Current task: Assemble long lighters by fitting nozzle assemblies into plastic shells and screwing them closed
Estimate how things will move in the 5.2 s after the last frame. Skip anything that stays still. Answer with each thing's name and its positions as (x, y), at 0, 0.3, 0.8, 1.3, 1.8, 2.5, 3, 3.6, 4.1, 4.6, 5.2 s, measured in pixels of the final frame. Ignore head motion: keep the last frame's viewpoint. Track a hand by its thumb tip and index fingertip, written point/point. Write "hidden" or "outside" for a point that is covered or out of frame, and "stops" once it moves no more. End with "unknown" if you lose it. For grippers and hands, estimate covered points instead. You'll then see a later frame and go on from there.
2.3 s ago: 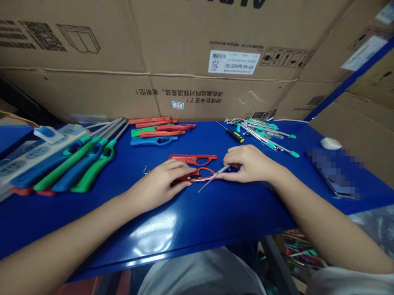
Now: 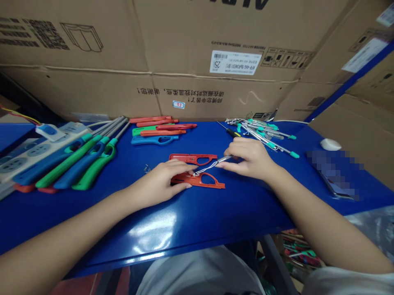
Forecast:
metal nozzle assembly with wires: (225, 159) (225, 162) (226, 167) (222, 172) (221, 174) (221, 176) hidden hidden hidden (222, 177) hidden
left hand: (189, 183)/(200, 169) (191, 183)/(201, 170) (191, 182)/(201, 177) (189, 180)/(198, 174) (189, 180)/(197, 174) (190, 181)/(198, 174) (191, 182)/(199, 176) (192, 183)/(199, 178) (188, 183)/(192, 181) (190, 182)/(196, 179) (187, 183)/(196, 178)
right hand: (217, 166)/(227, 163) (216, 170)/(226, 166) (217, 176)/(230, 172) (225, 173)/(226, 174) (226, 174)/(231, 178) (215, 181)/(218, 177) (202, 175)/(203, 178) (204, 176)/(205, 181) (206, 177)/(205, 179) (214, 171)/(222, 173) (204, 181)/(203, 180)

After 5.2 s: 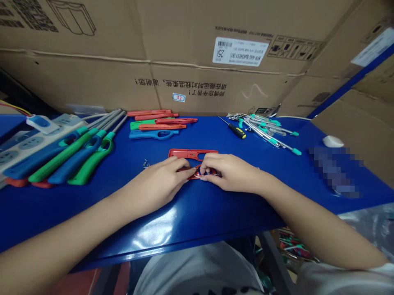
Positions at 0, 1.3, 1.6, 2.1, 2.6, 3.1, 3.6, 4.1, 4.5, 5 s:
metal nozzle assembly with wires: hidden hidden hidden hidden hidden hidden hidden hidden (216, 173) (225, 172)
right hand: (204, 178)/(203, 176) (207, 177)/(206, 176) (208, 175)/(208, 175) (206, 175)/(208, 170) (205, 176)/(212, 175) (206, 175)/(211, 174) (209, 173)/(206, 173) (215, 171)/(212, 175) (212, 177)/(211, 178) (209, 172)/(207, 171)

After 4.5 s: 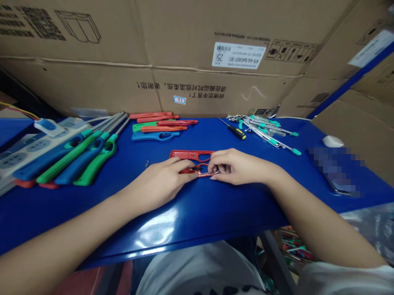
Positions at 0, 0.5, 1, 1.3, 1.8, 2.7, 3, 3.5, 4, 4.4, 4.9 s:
red lighter shell half: (196, 171) (201, 169) (200, 166) (203, 165) (202, 165) (200, 168) (199, 169) (197, 172) stops
metal nozzle assembly with wires: (217, 173) (226, 172) (235, 170) stops
teal plastic trigger: hidden hidden hidden hidden hidden hidden hidden hidden (253, 123) (230, 153) (229, 153)
left hand: (188, 179)/(199, 176) (188, 176)/(201, 174) (185, 174)/(202, 171) (190, 181)/(208, 176) (191, 186)/(210, 184) (192, 171)/(201, 169) (194, 176)/(200, 168) (194, 177)/(201, 171) stops
right hand: (213, 178)/(212, 178) (210, 172)/(208, 171) (255, 127)/(249, 123) (246, 132)/(236, 126) (249, 135)/(236, 127) (250, 136)/(235, 126) (249, 135)/(235, 129) (246, 131)/(237, 129) (257, 123)/(249, 121) (239, 148)/(229, 152) (232, 157)/(236, 158)

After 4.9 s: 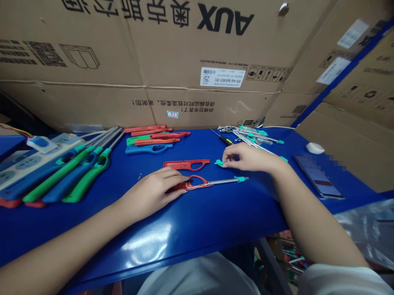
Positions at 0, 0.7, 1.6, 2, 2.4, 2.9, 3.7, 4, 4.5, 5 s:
teal plastic trigger: (220, 163) (195, 178) (193, 181) (190, 182) (190, 182) (191, 182) (191, 182) (194, 183) (194, 184) (198, 184)
right hand: (223, 167)/(227, 167) (204, 179)/(204, 182) (201, 181)/(202, 184) (200, 181)/(201, 185) (199, 183)/(202, 188) (200, 183)/(201, 185) (200, 184)/(201, 189) (202, 184)/(202, 188) (198, 181)/(200, 182) (245, 137)/(242, 135)

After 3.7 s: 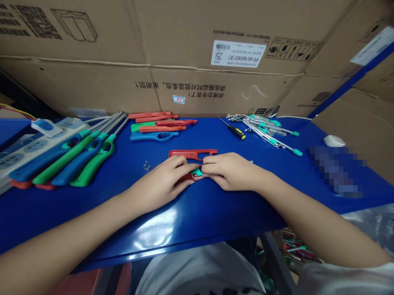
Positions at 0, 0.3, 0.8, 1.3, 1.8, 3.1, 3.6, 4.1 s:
metal nozzle assembly with wires: hidden hidden hidden (234, 169) (233, 167) (235, 168) (250, 160) (250, 160)
small clear gas tank with valve: hidden hidden hidden hidden hidden hidden (188, 154) (188, 163)
left hand: (193, 179)/(201, 168) (195, 182)/(203, 173) (190, 183)/(201, 172) (192, 181)/(206, 172) (188, 180)/(204, 171) (194, 177)/(195, 169) (194, 160)/(197, 155) (195, 164)/(189, 166)
right hand: (207, 174)/(208, 179) (209, 174)/(209, 178) (205, 171)/(207, 172) (257, 127)/(254, 124) (272, 132)/(270, 127) (275, 124)/(277, 125) (195, 164)/(201, 163) (201, 184)/(203, 184)

